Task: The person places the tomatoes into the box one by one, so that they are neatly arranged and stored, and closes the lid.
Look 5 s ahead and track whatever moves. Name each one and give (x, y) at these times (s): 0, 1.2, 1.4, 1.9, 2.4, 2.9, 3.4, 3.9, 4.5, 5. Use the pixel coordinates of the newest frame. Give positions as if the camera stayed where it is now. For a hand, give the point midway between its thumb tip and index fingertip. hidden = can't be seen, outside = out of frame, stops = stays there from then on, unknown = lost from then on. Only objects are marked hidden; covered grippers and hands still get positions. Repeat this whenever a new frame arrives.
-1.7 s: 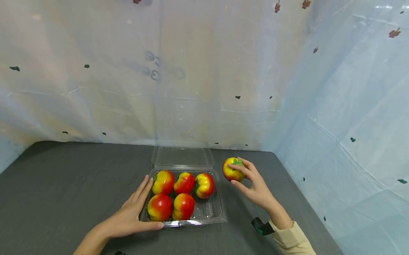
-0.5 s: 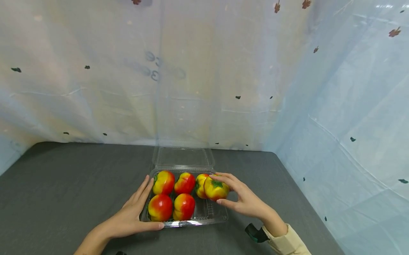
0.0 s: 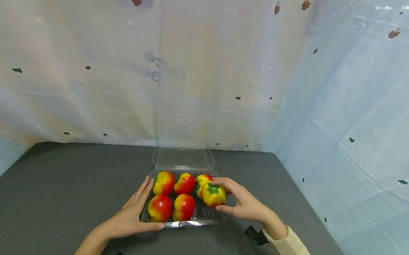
yellow-red tomato with green stem: (214, 194) (209, 205) stops
right hand: (210, 197) (208, 206) (207, 206) (207, 202) (211, 181) (214, 166) (212, 165) (211, 162) stops

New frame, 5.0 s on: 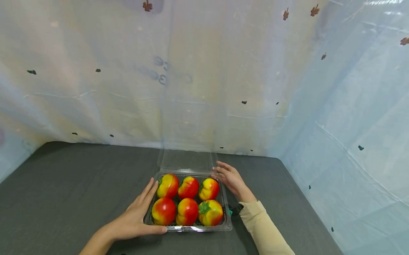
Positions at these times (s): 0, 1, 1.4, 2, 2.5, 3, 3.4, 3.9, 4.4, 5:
clear plastic box's hinged lid: (188, 159) (190, 149) (190, 147) (192, 145) (194, 146) (194, 148) (194, 154) (195, 167) (193, 178) (193, 183)
right hand: (214, 166) (216, 162) (216, 161) (218, 159) (222, 156) (224, 156) (226, 156) (225, 162) (224, 172) (223, 175)

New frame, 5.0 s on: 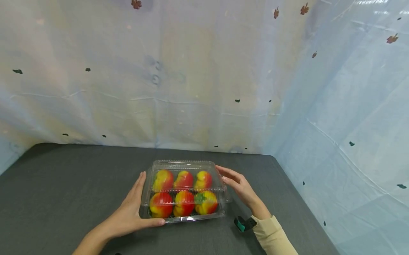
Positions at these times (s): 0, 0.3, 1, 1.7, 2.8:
left hand: (150, 194) (153, 193) (154, 187) (155, 192) unknown
right hand: (217, 173) (218, 175) (218, 181) (217, 186) unknown

